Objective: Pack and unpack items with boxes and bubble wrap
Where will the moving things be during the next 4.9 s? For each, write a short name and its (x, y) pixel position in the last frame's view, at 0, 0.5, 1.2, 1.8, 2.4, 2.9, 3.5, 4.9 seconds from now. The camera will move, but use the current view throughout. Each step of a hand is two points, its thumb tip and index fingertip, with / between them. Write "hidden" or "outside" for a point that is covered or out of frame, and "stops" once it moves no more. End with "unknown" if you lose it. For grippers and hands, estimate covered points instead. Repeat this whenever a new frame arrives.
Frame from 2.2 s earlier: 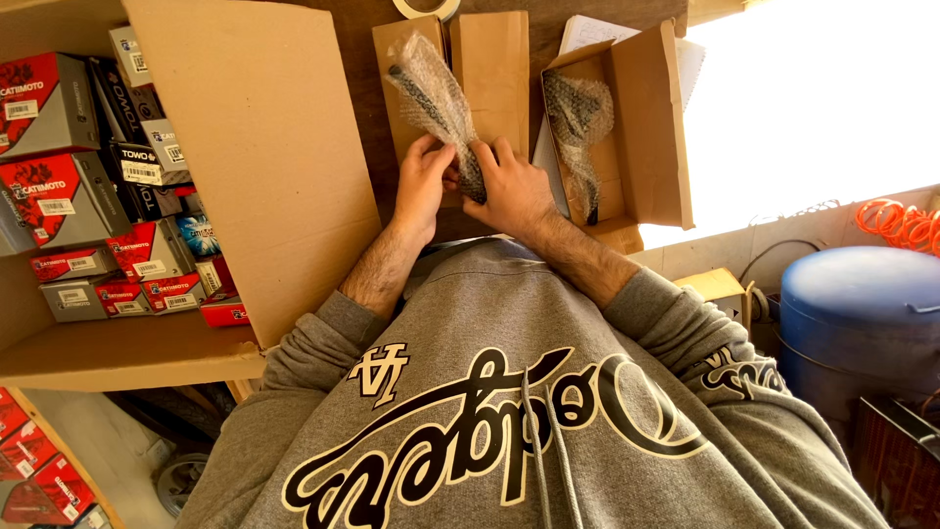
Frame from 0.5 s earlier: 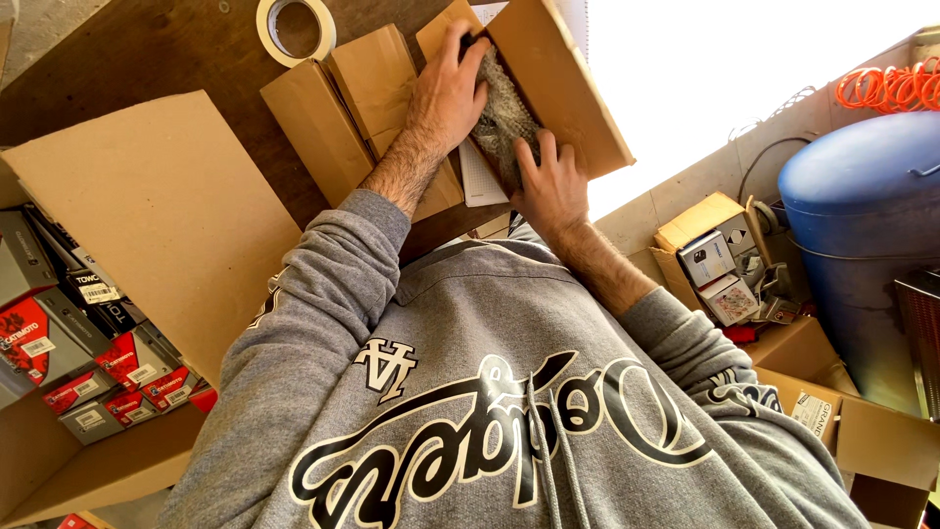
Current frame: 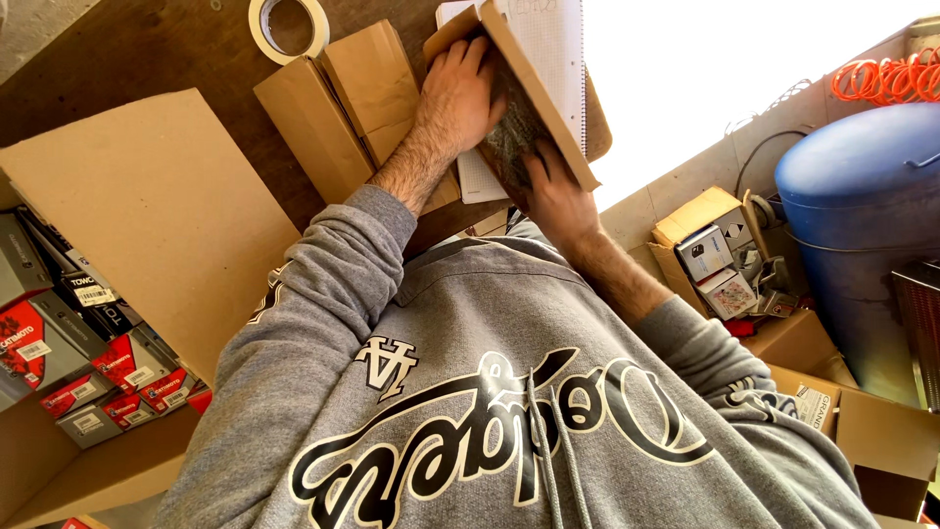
narrow brown cardboard box: (517, 103) (512, 102) (510, 117) (520, 113) (503, 115) (501, 116) (501, 117) (504, 265)
left hand: (504, 96)/(491, 59) (483, 123)/(489, 76) (533, 209)/(531, 175) (462, 65)/(456, 65) (547, 182)/(482, 85) (478, 161)/(456, 107) (487, 144)/(455, 113) (530, 316)/(435, 276)
right hand: (524, 189)/(527, 153) (542, 169)/(533, 170) (603, 175)/(615, 160) (582, 188)/(587, 165) (560, 200)/(547, 141) (545, 210)/(523, 165) (534, 178)/(545, 121) (534, 259)/(478, 173)

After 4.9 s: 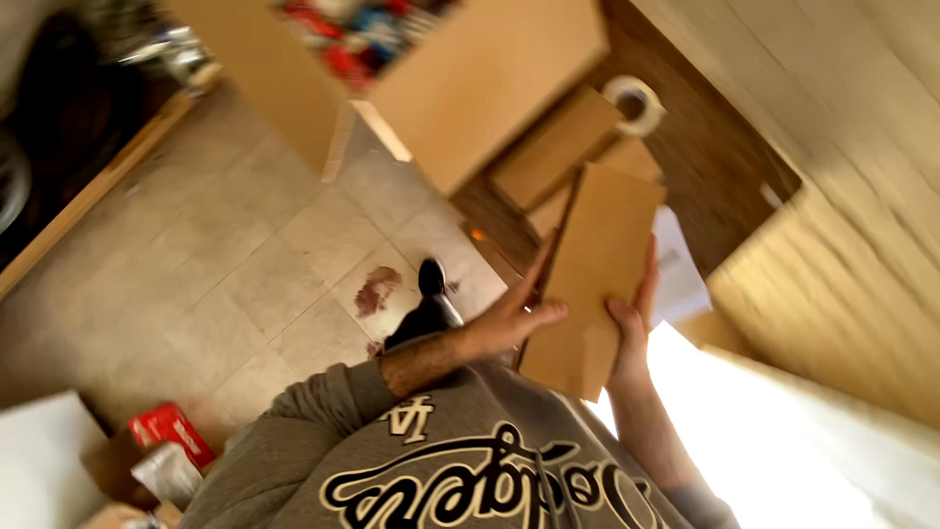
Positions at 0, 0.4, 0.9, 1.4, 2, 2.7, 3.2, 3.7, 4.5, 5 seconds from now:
narrow brown cardboard box: (592, 279) (328, 245) (34, 222) outside outside outside outside outside outside hidden
left hand: (570, 308)/(557, 230) (284, 258)/(295, 198) outside/(5, 207) outside outside outside outside outside outside (66, 12)/(67, 16)
right hand: (615, 297)/(662, 238) (353, 262)/(386, 177) (43, 224)/(72, 154) outside outside outside outside outside outside (136, 84)/(142, 105)

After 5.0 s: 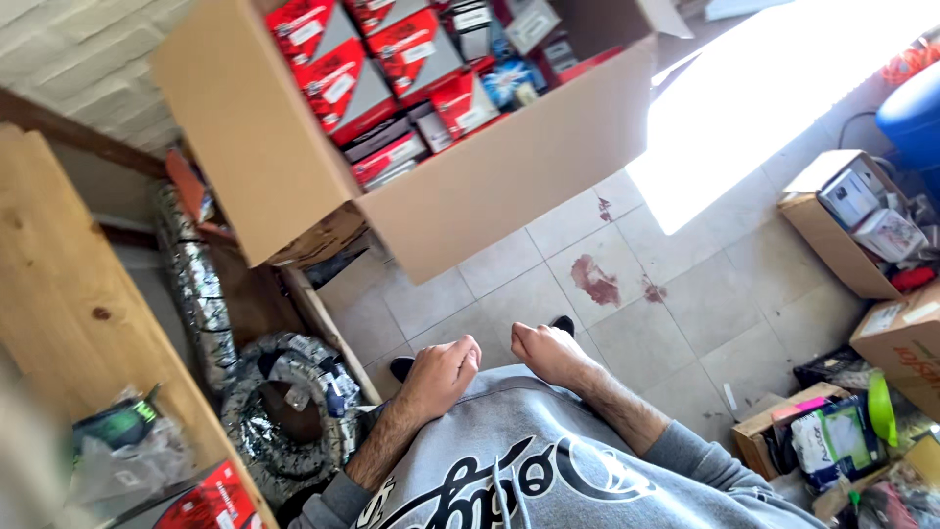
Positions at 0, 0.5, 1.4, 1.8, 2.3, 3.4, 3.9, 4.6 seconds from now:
left hand: (476, 351)/(471, 359) (701, 299)/(699, 314) (766, 29)/(755, 46) outside outside (674, 38)/(671, 40) (680, 34)/(671, 39) (683, 22)/(677, 33)
right hand: (510, 341)/(522, 348) (697, 310)/(694, 319) (759, 65)/(762, 73) outside outside (700, 22)/(706, 5) outside outside

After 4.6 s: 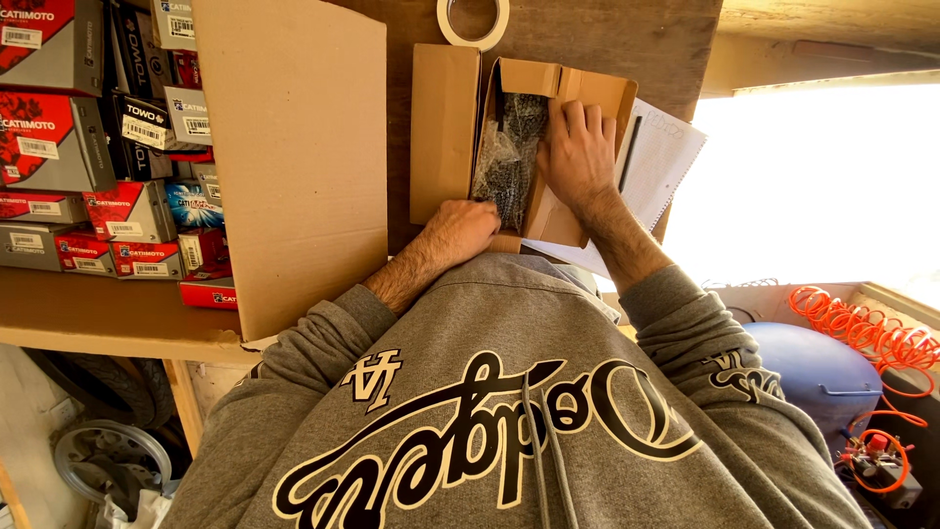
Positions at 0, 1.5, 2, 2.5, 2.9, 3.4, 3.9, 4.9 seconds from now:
narrow brown cardboard box: (526, 154) (545, 168) stops
black brake lever with master cylinder: (504, 173) (512, 172) (517, 174) (515, 203) (538, 208) (575, 222) (571, 225) (562, 238)
bubble wrap bag: (501, 165) (515, 157) (521, 166) (517, 217) (564, 176) (585, 210) (579, 213) (556, 228)
left hand: (497, 231)/(488, 234) (492, 160)/(490, 160) (524, 229)/(520, 236) (502, 188)/(502, 152) (527, 225)/(530, 210) (505, 206)/(510, 202) (505, 198)/(511, 199) (501, 196)/(498, 163)
right hand: (548, 141)/(555, 102) (499, 214)/(501, 207) (497, 233)/(514, 180) (520, 236)/(504, 210) (554, 214)/(530, 201) (665, 233)/(615, 181) (685, 219)/(661, 184) (622, 282)/(628, 292)

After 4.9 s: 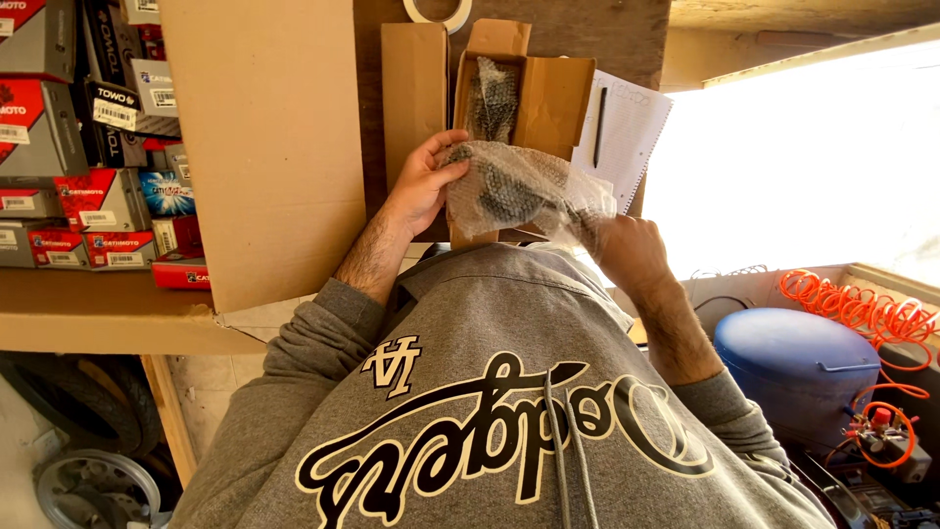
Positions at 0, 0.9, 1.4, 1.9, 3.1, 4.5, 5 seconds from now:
black brake lever with master cylinder: (532, 198) (545, 202) (546, 190) (554, 181) (672, 167) (630, 162) (585, 211)
bubble wrap bag: (526, 191) (531, 187) (534, 175) (514, 163) (601, 164) (633, 154) (633, 154)
left hand: (470, 164)/(466, 132) (474, 144)/(489, 130) (464, 135)/(482, 126) (442, 128)/(456, 116) (575, 231)/(584, 207) (639, 166)/(634, 146) (570, 230)/(568, 162)
right hand: (595, 243)/(602, 253) (579, 239)/(583, 257) (566, 227)/(578, 245) (563, 216)/(571, 232) (620, 215)/(642, 223) (638, 219)/(636, 218) (633, 239)/(645, 237)

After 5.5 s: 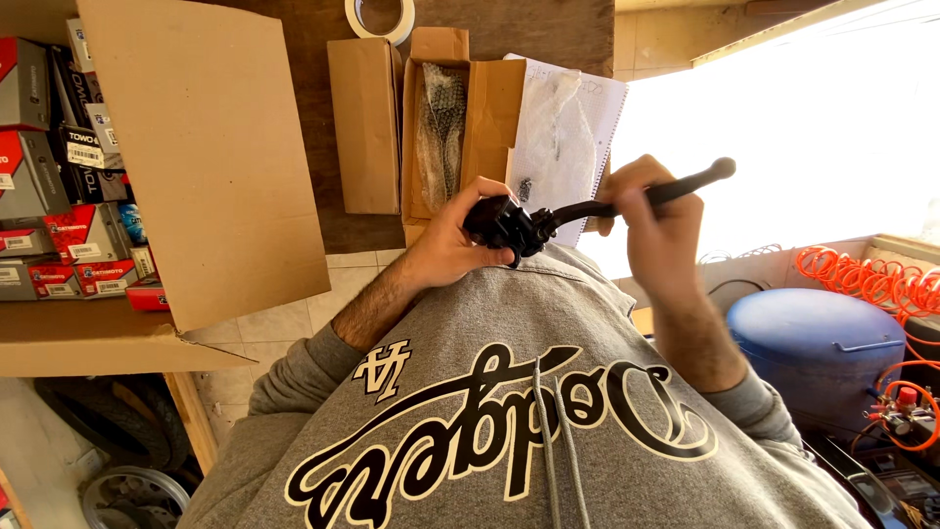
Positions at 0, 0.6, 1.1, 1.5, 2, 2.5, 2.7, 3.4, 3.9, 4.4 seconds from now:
black brake lever with master cylinder: (546, 222) (544, 220) (544, 215) (540, 220) (544, 238) (531, 260) (528, 260) (511, 248) (505, 241) (507, 237)
left hand: (515, 259)/(512, 195) (509, 232)/(514, 210) (505, 228)/(510, 208) (509, 235)/(507, 214) (515, 264)/(505, 228) (514, 318)/(486, 262) (500, 308)/(476, 257) (489, 292)/(465, 250) (483, 283)/(462, 244) (480, 269)/(467, 236)
right hand: (614, 184)/(610, 201) (568, 188)/(580, 195) (562, 176)/(577, 184) (549, 196)/(569, 199) (582, 190)/(568, 211) (532, 271)/(547, 235) (528, 274)/(544, 239) (513, 255)/(530, 229) (502, 251)/(523, 222) (544, 193)/(537, 211)

